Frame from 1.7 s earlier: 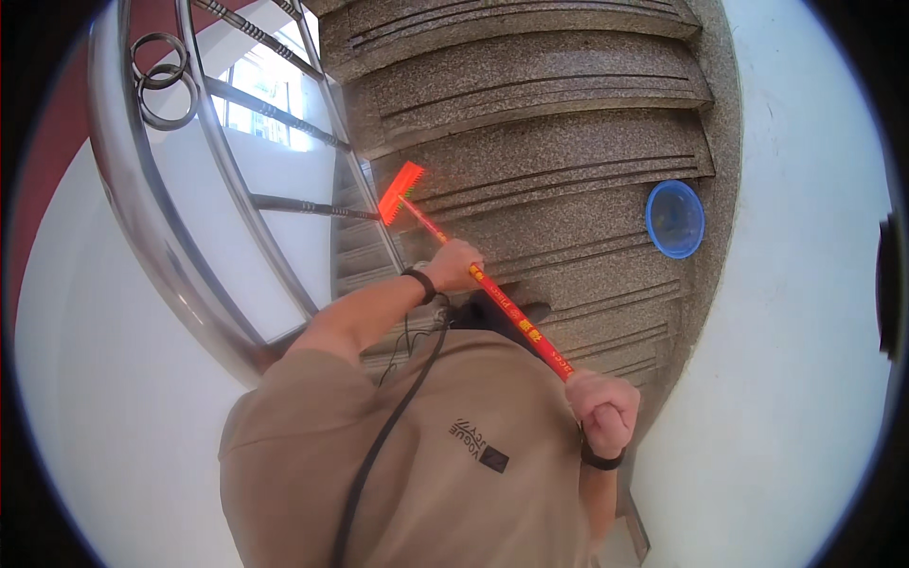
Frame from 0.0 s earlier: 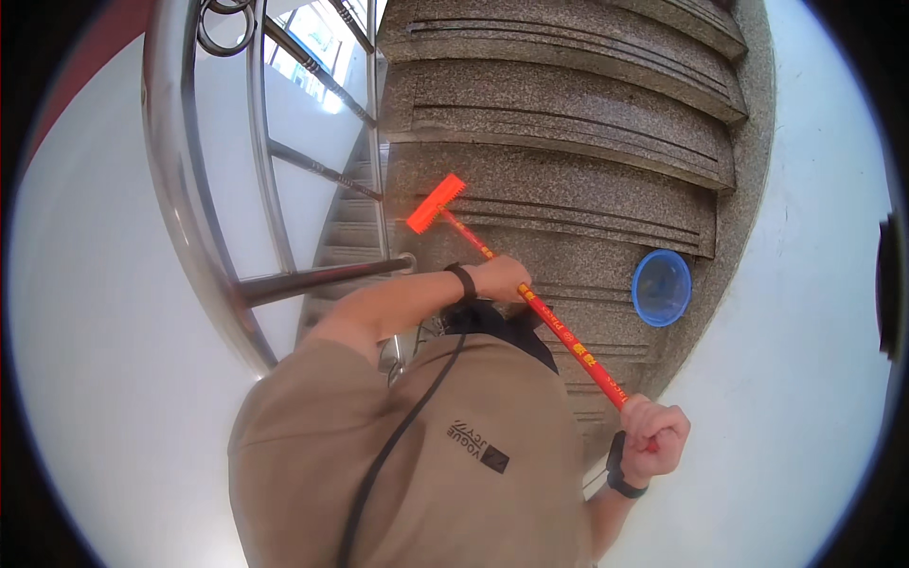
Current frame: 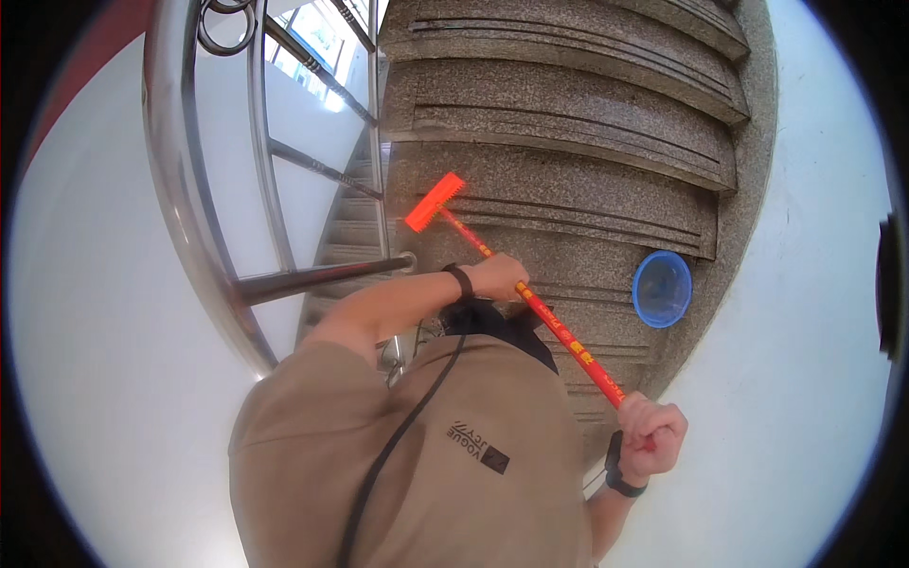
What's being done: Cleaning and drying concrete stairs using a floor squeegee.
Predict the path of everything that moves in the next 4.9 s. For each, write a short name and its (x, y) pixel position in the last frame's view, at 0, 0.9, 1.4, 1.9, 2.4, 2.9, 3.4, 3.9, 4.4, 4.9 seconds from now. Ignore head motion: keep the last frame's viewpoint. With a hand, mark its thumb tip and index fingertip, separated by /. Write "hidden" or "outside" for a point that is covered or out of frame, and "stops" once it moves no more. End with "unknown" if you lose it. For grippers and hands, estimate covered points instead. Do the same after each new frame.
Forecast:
long-handled red floor brush: (531, 300) (506, 226) (536, 214) (507, 249) (509, 257) (570, 282) (527, 277) (551, 293) (615, 308) (573, 285)
left hand: (517, 298)/(511, 289) (502, 224)/(491, 222) (528, 218)/(518, 214) (500, 249)/(493, 244) (497, 250)/(488, 249) (559, 281)/(551, 275) (508, 270)/(501, 268) (522, 271)/(512, 271) (576, 290)/(570, 285) (536, 264)/(529, 262)
right hand: (659, 422)/(649, 434) (658, 304)/(650, 318) (708, 266)/(701, 280) (654, 332)/(644, 348) (658, 346)/(651, 361) (732, 400)/(718, 415) (661, 378)/(656, 388) (667, 396)/(648, 408) (732, 415)/(710, 431) (694, 375)/(680, 393)

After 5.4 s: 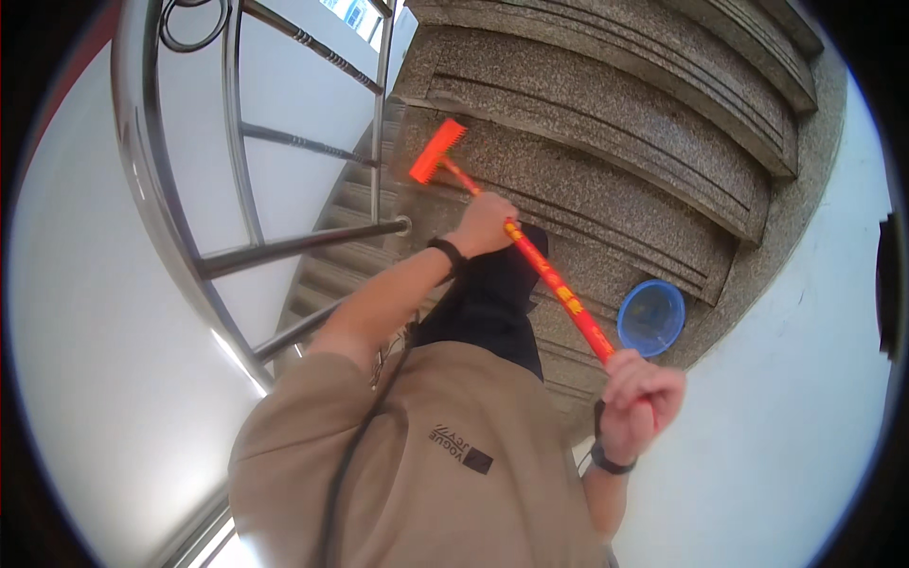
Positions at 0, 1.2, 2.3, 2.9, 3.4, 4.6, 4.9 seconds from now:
long-handled red floor brush: (524, 244) (535, 142) (636, 187) (651, 195) (608, 180) (645, 224) (523, 181)
left hand: (518, 228)/(505, 227) (535, 158)/(522, 159) (614, 206)/(608, 200) (632, 215)/(624, 210) (583, 195)/(577, 193) (632, 247)/(625, 241) (511, 198)/(503, 195)
right hand: (646, 408)/(649, 394) (715, 165)/(708, 158) (816, 262)/(814, 266) (824, 268)/(825, 265) (777, 249)/(778, 245) (830, 327)/(829, 344) (688, 230)/(682, 235)

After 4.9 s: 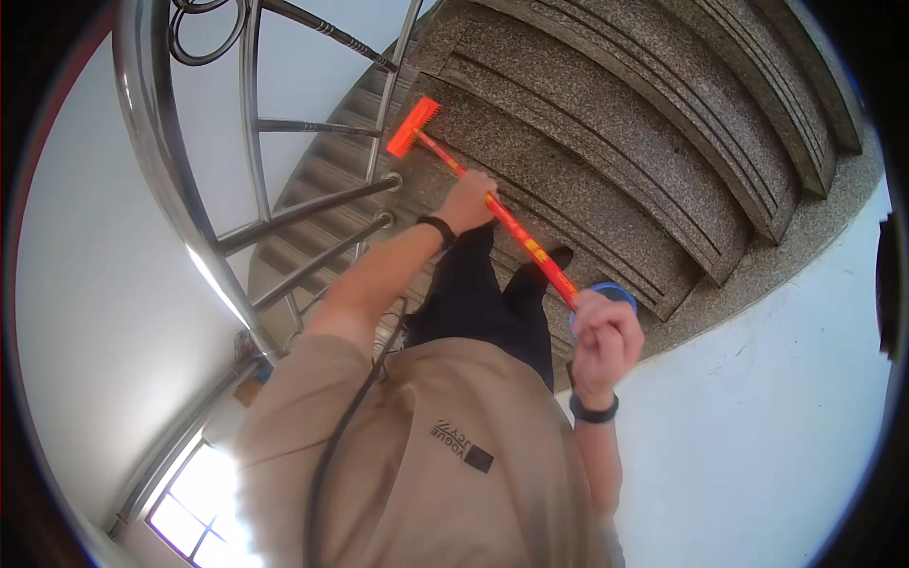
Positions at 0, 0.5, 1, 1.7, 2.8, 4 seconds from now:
long-handled red floor brush: (503, 214) (546, 257) (473, 203) (472, 203) (622, 319) (617, 283)
left hand: (494, 204)/(488, 201) (544, 254)/(537, 249) (468, 193)/(462, 192) (468, 192)/(459, 192) (601, 300)/(593, 297) (580, 251)/(572, 249)
right hand: (606, 321)/(598, 324) (653, 397)/(645, 404) (556, 302)/(547, 303) (554, 303)/(544, 303) (691, 451)/(684, 458) (684, 382)/(682, 385)

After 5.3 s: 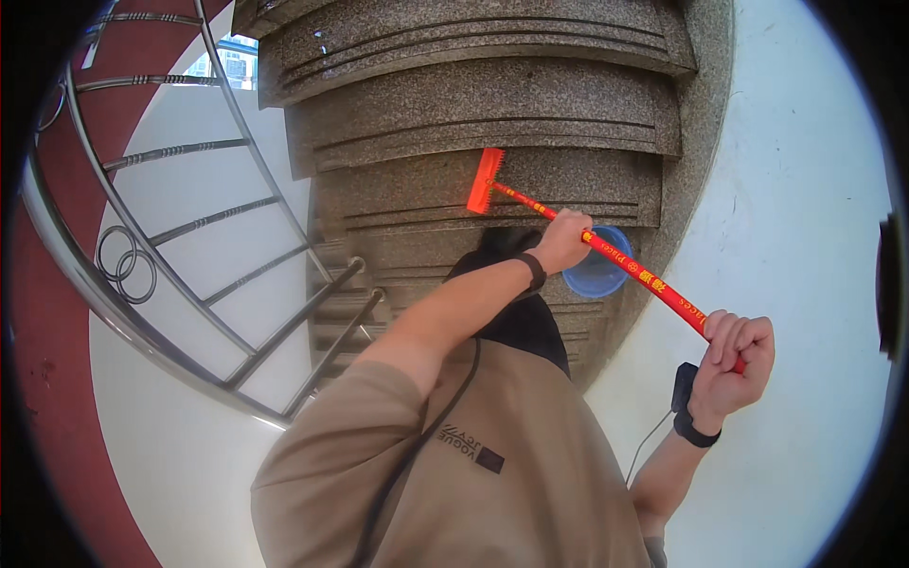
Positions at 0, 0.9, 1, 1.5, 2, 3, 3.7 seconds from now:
long-handled red floor brush: (596, 243) (581, 247) (543, 246) (559, 240) (542, 246) (569, 286) (560, 285)
left hand: (585, 240)/(581, 239) (572, 243)/(567, 242) (535, 238)/(529, 239) (553, 236)/(548, 236) (537, 236)/(526, 240) (564, 275)/(553, 276) (555, 269)/(543, 270)
right hand: (745, 341)/(738, 351) (736, 338)/(726, 352) (692, 317)/(684, 332) (703, 317)/(695, 332) (688, 315)/(686, 327) (683, 398)/(679, 409) (677, 391)/(673, 401)

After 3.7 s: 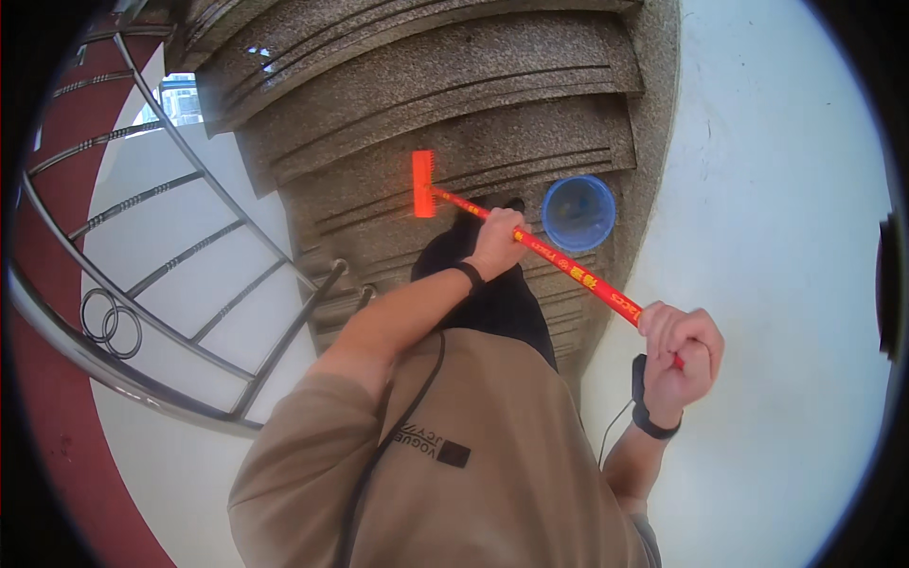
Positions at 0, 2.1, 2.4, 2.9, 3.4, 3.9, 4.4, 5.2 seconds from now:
long-handled red floor brush: (534, 244) (644, 252) (618, 259) (669, 264) (690, 266) (632, 222) (701, 239) (711, 261)
left hand: (531, 228)/(519, 232) (621, 233)/(616, 230) (589, 237)/(585, 237) (649, 243)/(644, 242) (670, 246)/(667, 244) (597, 201)/(592, 202) (673, 217)/(669, 216) (683, 236)/(680, 235)
right hand: (682, 338)/(679, 350) (753, 323)/(749, 330) (724, 313)/(719, 320) (766, 342)/(763, 350) (779, 346)/(776, 354) (744, 274)/(741, 280) (792, 330)/(785, 333) (790, 356)/(785, 356)

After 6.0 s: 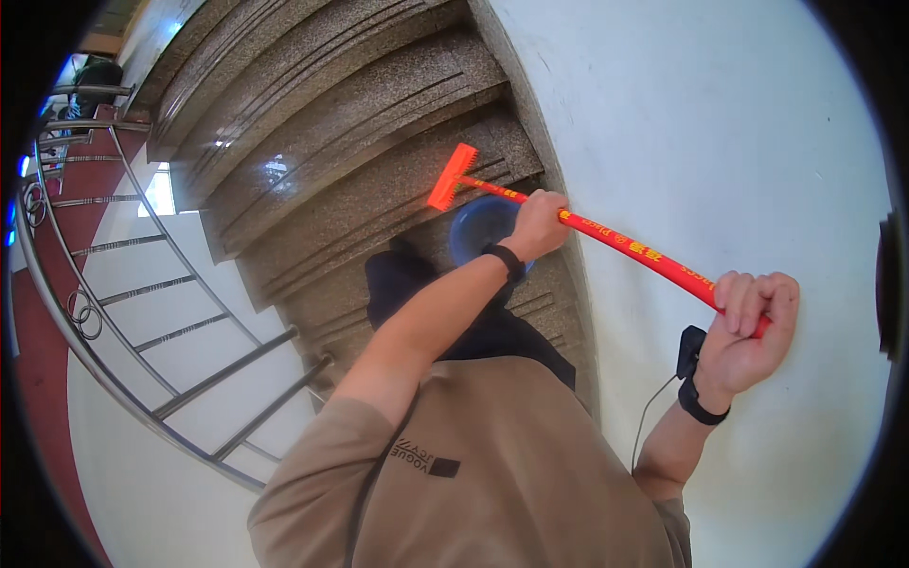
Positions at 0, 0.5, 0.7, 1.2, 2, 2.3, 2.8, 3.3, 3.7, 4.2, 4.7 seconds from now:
long-handled red floor brush: (577, 223) (554, 250) (600, 256) (533, 243) (542, 242) (570, 276) (578, 241) (561, 217) (597, 218) (600, 221) (573, 230)
left hand: (570, 216)/(558, 220) (536, 238)/(529, 241) (582, 243)/(571, 243) (513, 222)/(503, 222) (531, 224)/(523, 224) (558, 260)/(555, 259) (560, 226)/(557, 224) (538, 210)/(534, 210) (578, 210)/(573, 207) (579, 217)/(576, 214) (556, 221)/(551, 220)
right hand: (787, 290)/(764, 293) (737, 318)/(716, 333) (773, 361)/(751, 374) (634, 355)/(623, 360) (650, 372)/(630, 381) (662, 437)/(640, 442) (691, 360)/(674, 369) (720, 299)/(708, 305) (744, 328)/(738, 325) (735, 335)/(732, 328) (710, 361)/(712, 346)

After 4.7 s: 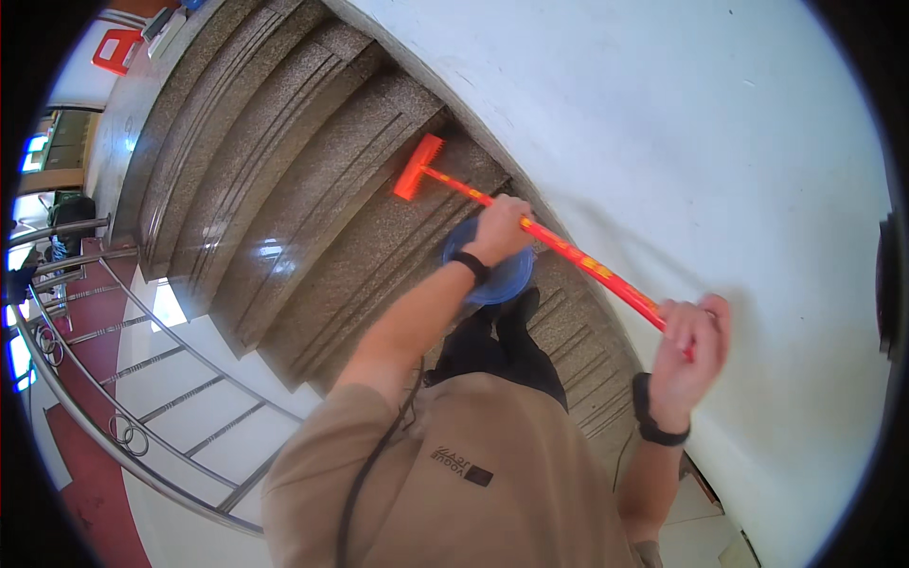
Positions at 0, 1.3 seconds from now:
long-handled red floor brush: (540, 233) (599, 294)
left hand: (529, 225)/(524, 226) (588, 286)/(585, 284)
right hand: (709, 316)/(706, 301) (743, 402)/(743, 395)

